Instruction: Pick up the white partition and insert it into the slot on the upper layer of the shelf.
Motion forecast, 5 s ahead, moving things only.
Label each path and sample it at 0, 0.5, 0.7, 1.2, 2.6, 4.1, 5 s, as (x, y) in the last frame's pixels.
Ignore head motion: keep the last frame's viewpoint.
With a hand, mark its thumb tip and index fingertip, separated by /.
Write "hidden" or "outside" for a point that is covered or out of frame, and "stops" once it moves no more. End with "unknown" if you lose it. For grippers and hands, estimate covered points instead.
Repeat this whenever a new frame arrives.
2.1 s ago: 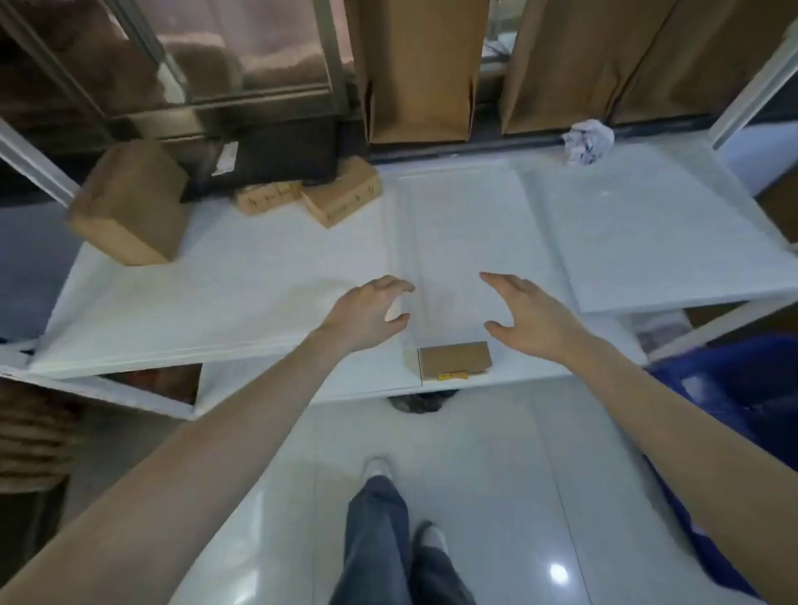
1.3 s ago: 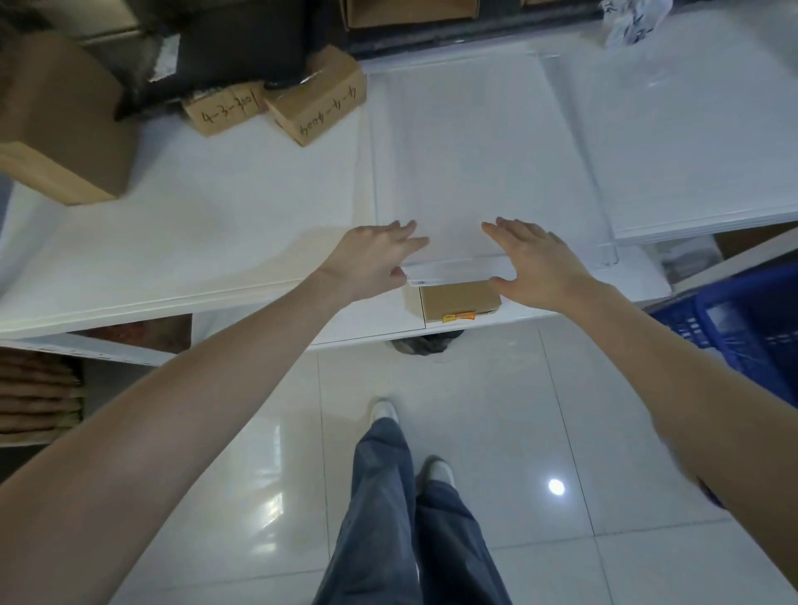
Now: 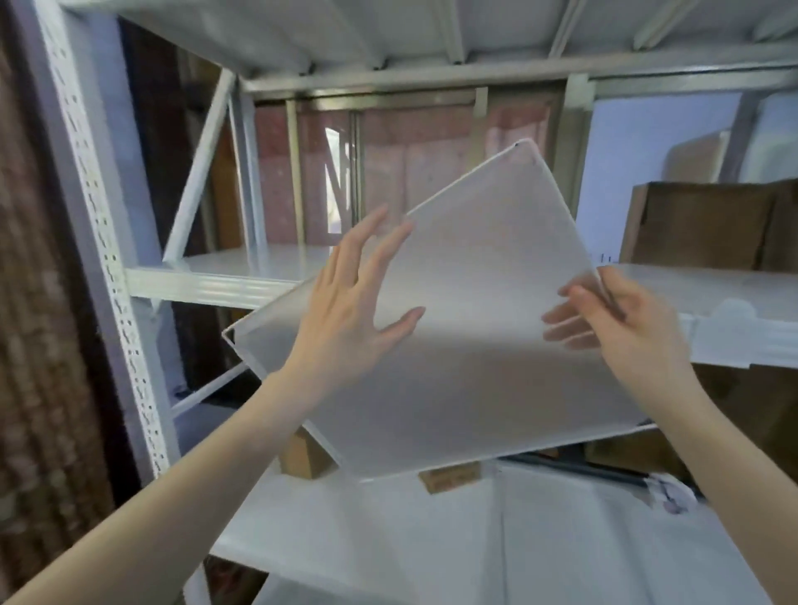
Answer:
translucent white partition: (455, 324) (376, 166) (361, 133) (311, 112) (293, 163) (386, 155) (382, 153)
left hand: (421, 304)/(400, 221) (373, 273)/(347, 192) (374, 275)/(341, 188) (341, 234)/(303, 154) (306, 241)/(301, 207) (379, 212)/(375, 217) (368, 228)/(368, 250)
right hand: (569, 285)/(559, 293) (513, 158)/(496, 164) (488, 133)/(471, 138) (365, 134)/(356, 92) (286, 202)/(300, 198) (374, 182)/(366, 181) (371, 189)/(358, 181)

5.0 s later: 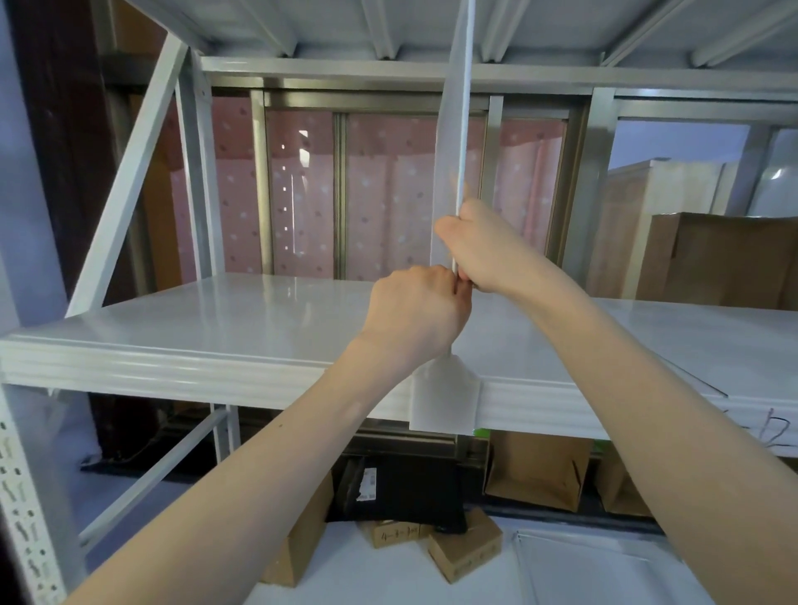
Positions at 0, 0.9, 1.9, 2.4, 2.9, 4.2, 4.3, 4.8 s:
translucent white partition: (453, 168) (452, 191) (452, 181) (451, 188) (452, 200) (398, 207) (379, 209) (370, 210)
white plastic slot clip: (444, 395) (444, 395) (445, 396) (444, 396) (442, 395) (382, 389) (360, 388) (349, 387)
left hand: (445, 283)/(432, 312) (452, 295)/(443, 315) (449, 368)/(434, 354) (454, 371)/(439, 360) (451, 368)/(436, 361) (387, 363)/(373, 357) (363, 361)/(352, 354) (351, 363)/(343, 354)
right hand: (444, 223)/(430, 210) (440, 246)/(456, 248) (462, 354)/(451, 340) (450, 379)/(452, 364) (446, 378)/(448, 361) (380, 369)/(386, 355) (359, 369)/(364, 354) (347, 367)/(353, 353)

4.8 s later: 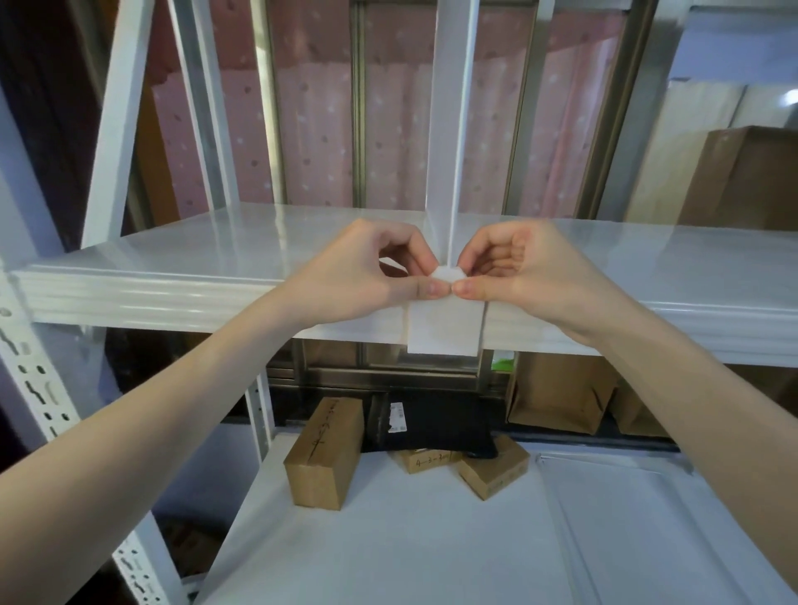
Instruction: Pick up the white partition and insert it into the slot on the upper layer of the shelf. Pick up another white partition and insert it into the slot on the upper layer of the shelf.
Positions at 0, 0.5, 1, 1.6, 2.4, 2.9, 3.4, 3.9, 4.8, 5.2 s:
translucent white partition: (630, 534) (630, 534) (630, 534) (630, 534) (630, 534) (653, 561) (675, 525) (731, 459) outside outside
left hand: (451, 288)/(439, 279) (435, 278)/(437, 258) (659, 299)/(641, 206) outside outside outside (679, 557)/(690, 548) outside unknown
right hand: (446, 293)/(452, 277) (476, 300)/(467, 255) (727, 340)/(682, 251) outside outside outside (776, 593)/(727, 547) outside unknown

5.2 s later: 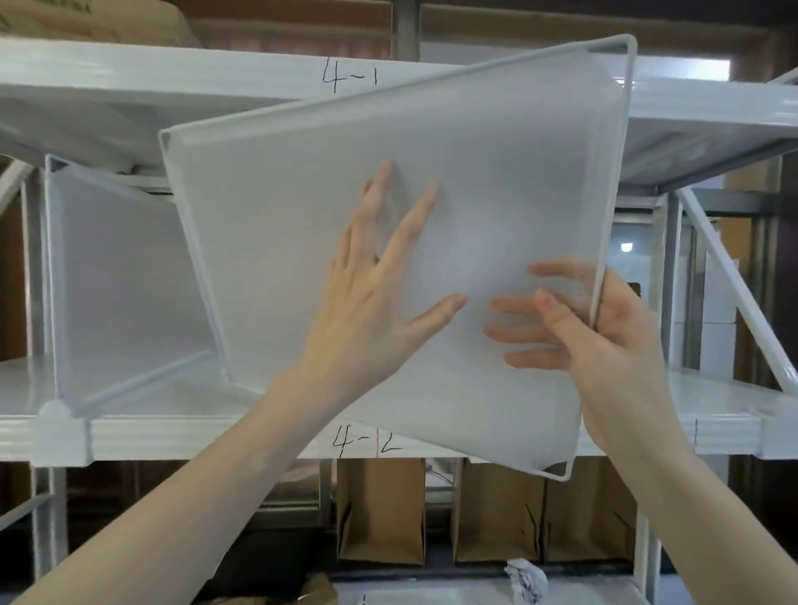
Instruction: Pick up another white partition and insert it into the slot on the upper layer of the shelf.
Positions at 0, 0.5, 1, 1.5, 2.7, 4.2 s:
translucent white partition: (418, 256) (428, 269) (430, 281) (435, 271) (476, 281) (482, 289)
left hand: (461, 290)/(431, 186) (500, 306)/(449, 227) (480, 276)/(434, 225) (465, 295)/(438, 254) (486, 321)/(480, 334) (488, 334)/(481, 352)
right hand: (541, 286)/(529, 265) (493, 313)/(477, 285) (436, 373)/(435, 357) (459, 341)/(445, 351) (497, 358)/(503, 369) (493, 386)/(493, 398)

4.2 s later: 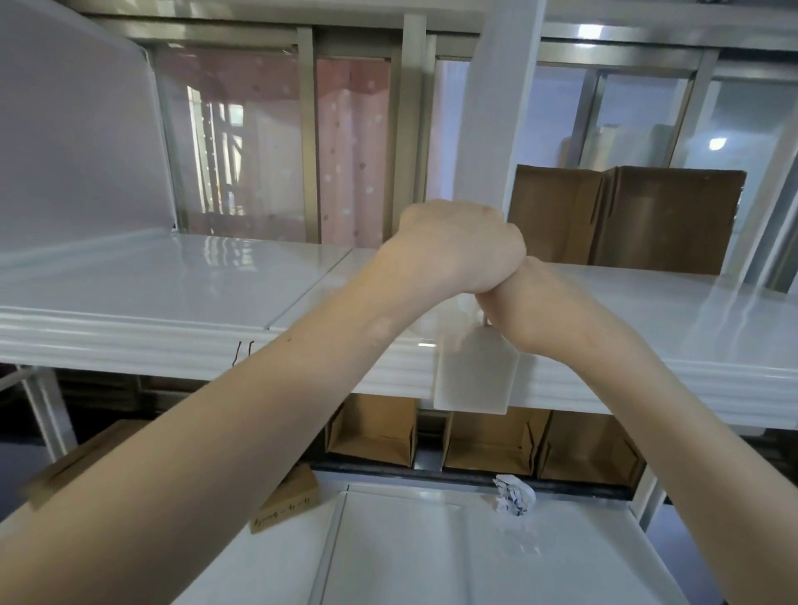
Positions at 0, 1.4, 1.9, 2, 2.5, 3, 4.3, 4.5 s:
translucent white partition: (493, 137) (487, 139) (485, 142) (487, 145) (480, 154) (420, 154) (332, 162) (334, 157)
white plastic slot clip: (475, 372) (474, 372) (474, 374) (474, 372) (473, 370) (404, 364) (299, 358) (298, 357)
left hand: (489, 216)/(478, 247) (495, 358)/(475, 332) (492, 345)/(479, 341) (491, 342)/(477, 339) (490, 339)/(474, 337) (414, 334)/(401, 334) (298, 328)/(290, 323) (291, 332)/(297, 322)
right hand: (489, 301)/(485, 319) (487, 344)/(484, 337) (479, 340)/(478, 337) (480, 340)/(479, 337) (478, 338)/(477, 333) (407, 331)/(407, 333) (293, 320)/(301, 326) (291, 320)/(299, 326)

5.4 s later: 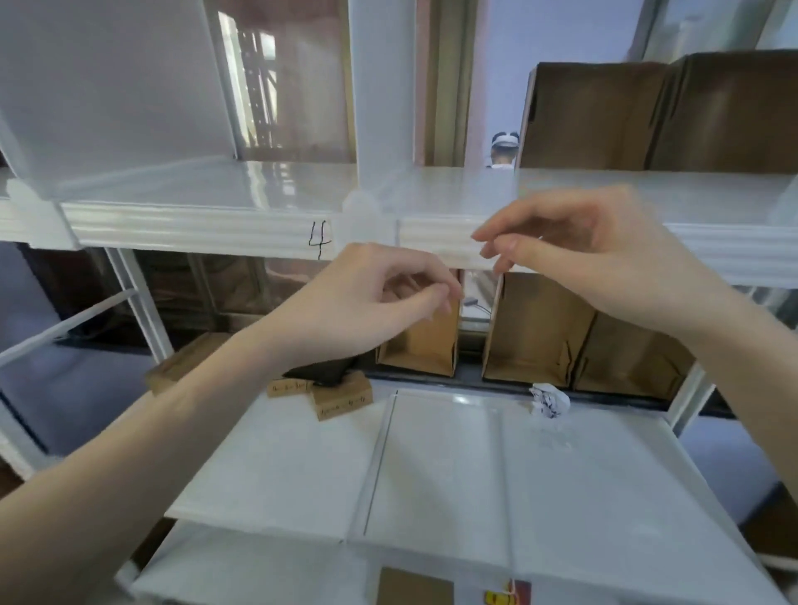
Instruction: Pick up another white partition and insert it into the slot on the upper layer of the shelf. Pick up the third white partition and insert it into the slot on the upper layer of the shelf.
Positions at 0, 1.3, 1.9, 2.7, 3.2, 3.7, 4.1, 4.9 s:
translucent white partition: (439, 472) (439, 472) (453, 455) (538, 441) (712, 268) outside outside outside
left hand: (445, 288)/(466, 299) (384, 577)/(410, 524) (389, 503)/(424, 498) (683, 303)/(684, 317) unknown
right hand: (493, 241)/(470, 239) (452, 595)/(452, 535) (487, 522)/(483, 482) (723, 472)/(674, 444) outside unknown

